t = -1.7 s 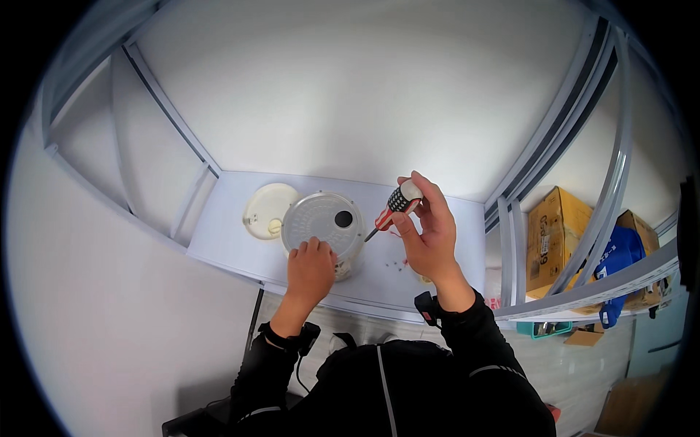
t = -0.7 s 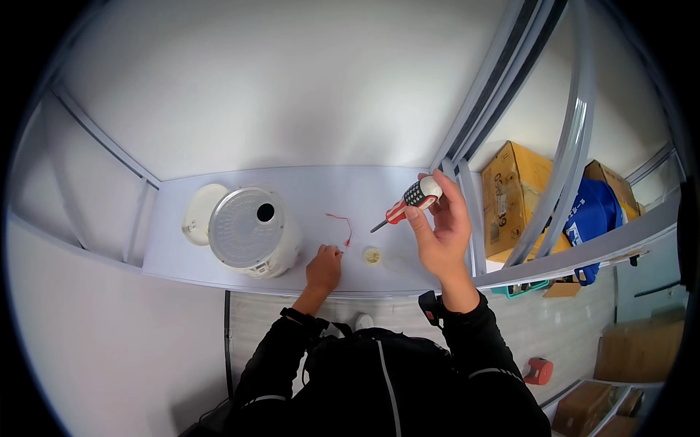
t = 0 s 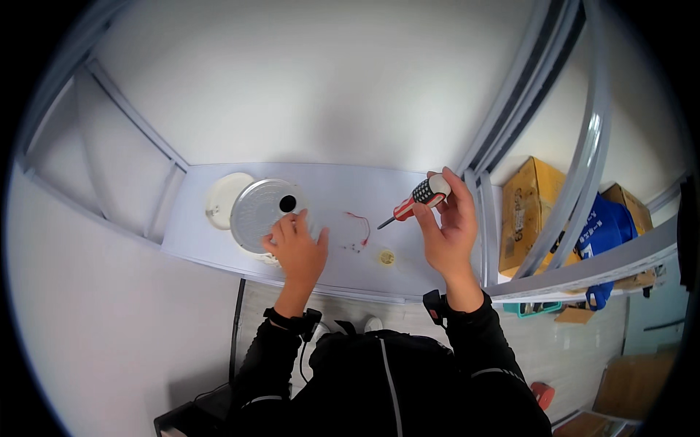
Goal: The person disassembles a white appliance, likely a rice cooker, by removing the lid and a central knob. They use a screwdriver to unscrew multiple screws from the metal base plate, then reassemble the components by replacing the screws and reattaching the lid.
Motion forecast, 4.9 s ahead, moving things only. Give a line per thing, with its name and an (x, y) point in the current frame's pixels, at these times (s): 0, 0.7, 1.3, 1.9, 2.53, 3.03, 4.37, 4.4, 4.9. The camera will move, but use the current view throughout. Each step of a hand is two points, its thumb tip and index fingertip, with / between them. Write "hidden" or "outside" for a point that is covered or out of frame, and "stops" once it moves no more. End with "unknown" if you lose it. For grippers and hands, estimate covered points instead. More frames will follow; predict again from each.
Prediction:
screwdriver with stars-and-stripes handle: (417, 200) (327, 192) (258, 203) (250, 224) (252, 226) (256, 222) (250, 221) (249, 221) (242, 220)
round metal plate with hole: (269, 215) (254, 214) (246, 212) (234, 210) stops
white rice cooker body: (272, 223) (260, 222) (252, 217) (238, 216) stops
left hand: (319, 230)/(307, 213) (259, 264)/(266, 247) (233, 245)/(236, 221) (273, 246)/(270, 238) stops
right hand: (415, 206)/(439, 169) (326, 200)/(342, 157) (254, 211)/(273, 167) (244, 231)/(257, 196) (243, 232)/(257, 204) (247, 228)/(263, 200) (241, 228)/(254, 198) (241, 228)/(253, 198) (236, 228)/(242, 196)

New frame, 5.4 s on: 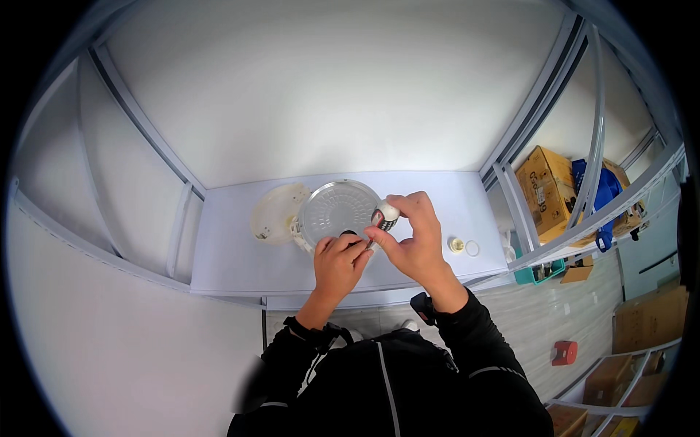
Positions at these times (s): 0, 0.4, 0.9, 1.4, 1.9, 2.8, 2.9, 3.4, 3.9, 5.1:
screwdriver with stars-and-stripes handle: (382, 220) (381, 220) (379, 217) (375, 216) (376, 218) (366, 230) (370, 223) (375, 211) (380, 209) (374, 213)
right hand: (368, 230)/(388, 200) (372, 230)/(382, 199) (367, 224)/(378, 193) (368, 228)/(371, 201) (362, 218)/(369, 200) (361, 243)/(350, 213) (366, 240)/(353, 209) (372, 227)/(364, 192) (374, 217)/(374, 181) (370, 219)/(370, 186)

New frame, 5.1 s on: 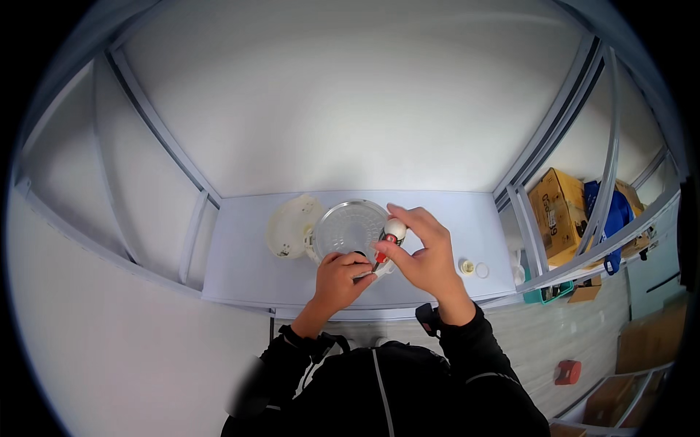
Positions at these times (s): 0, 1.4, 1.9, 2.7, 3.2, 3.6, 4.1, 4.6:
right hand: (386, 245)/(387, 213) (380, 257)/(378, 221) (383, 258)/(386, 216) (390, 257)/(382, 227) (379, 250)/(389, 217) (381, 259)/(382, 229) (387, 249)/(386, 224) (376, 258)/(377, 226)

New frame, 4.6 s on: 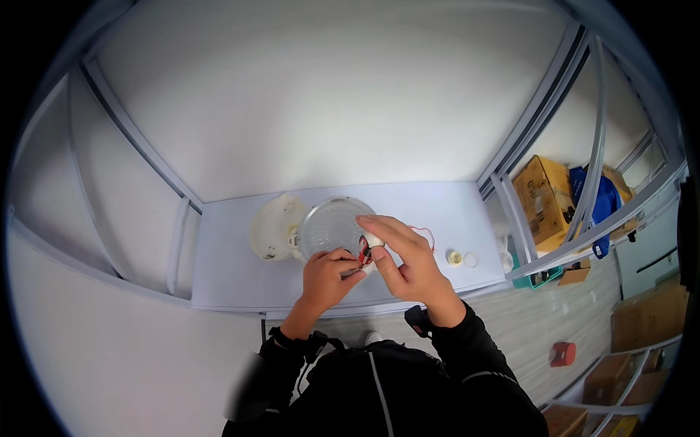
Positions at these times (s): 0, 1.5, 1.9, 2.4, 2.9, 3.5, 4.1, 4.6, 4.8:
screwdriver with stars-and-stripes handle: (367, 247) (366, 242) (366, 240) (371, 242) (369, 240) (368, 241) (370, 244) (479, 221) (498, 234)
left hand: (363, 274)/(357, 269) (364, 273)/(357, 269) (364, 272)/(357, 268) (362, 272)/(356, 268) (362, 270)/(356, 267) (359, 271)/(357, 263) (361, 270)/(352, 267) (359, 267)/(355, 263) (392, 280)/(391, 275)
right hand: (364, 257)/(362, 224) (363, 250)/(359, 213) (367, 247)/(360, 217) (369, 249)/(363, 215) (370, 250)/(360, 212) (357, 259)/(362, 207) (364, 259)/(365, 204) (484, 213)/(511, 181) (508, 223)/(532, 201)

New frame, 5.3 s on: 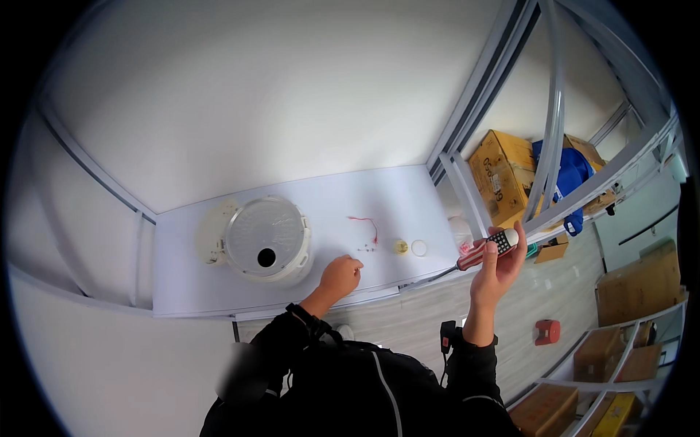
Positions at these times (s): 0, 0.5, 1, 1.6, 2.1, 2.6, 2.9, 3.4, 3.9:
screwdriver with stars-and-stripes handle: (476, 255) (493, 266) (474, 243) (342, 239) (368, 255) (363, 250) (347, 244) (349, 240) (405, 230)
round metal plate with hole: (264, 236) (264, 236) (264, 236) (264, 236) (266, 232) (264, 229) (239, 210) (266, 231) (366, 191)
left hand: (358, 270)/(360, 268) (361, 259)/(355, 260) (362, 251)/(359, 237) (236, 257)/(228, 250) (290, 271)/(277, 269) (287, 266)/(271, 268) (253, 251)/(246, 238) (254, 264)/(248, 247) (293, 269)/(286, 256)
right hand: (490, 242)/(516, 220) (503, 255)/(526, 236) (477, 232)/(500, 210) (331, 245)/(329, 222) (359, 263)/(363, 248) (350, 257)/(355, 242) (329, 247)/(334, 229) (326, 229)/(333, 213) (411, 196)/(418, 197)

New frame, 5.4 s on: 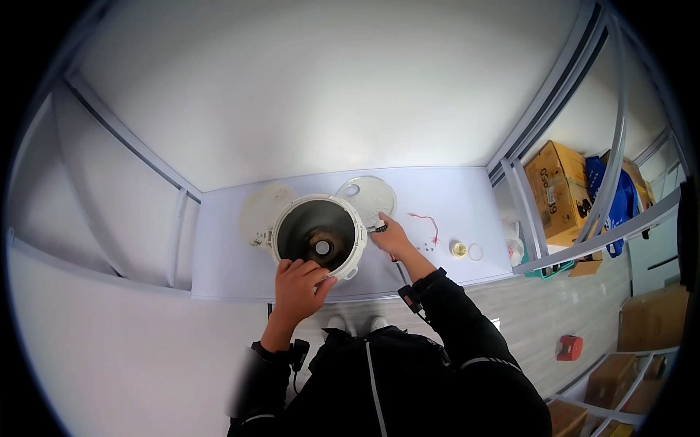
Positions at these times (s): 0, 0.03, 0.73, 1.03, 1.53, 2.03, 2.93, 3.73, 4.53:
screwdriver with stars-and-stripes handle: (384, 233) (383, 233) (412, 241) (456, 239) (438, 252) (444, 261) (431, 249) (435, 232) (444, 233)
round metal plate with hole: (365, 201) (365, 201) (363, 204) (363, 204) (363, 204) (362, 204) (383, 220) stops
left hand: (333, 280)/(326, 278) (332, 280)/(325, 278) (330, 281)/(321, 279) (331, 274)/(324, 272) (384, 294)/(387, 280) (394, 259)/(382, 235) (394, 255)/(396, 251) (397, 253)/(398, 252) (393, 256)/(394, 243)
right hand: (372, 236)/(380, 214) (371, 237)/(380, 214) (397, 223)/(402, 213) (441, 213)/(447, 212) (432, 254)/(435, 243) (437, 262)/(442, 251) (426, 253)/(430, 241) (431, 242)/(440, 217) (407, 234)/(415, 224)

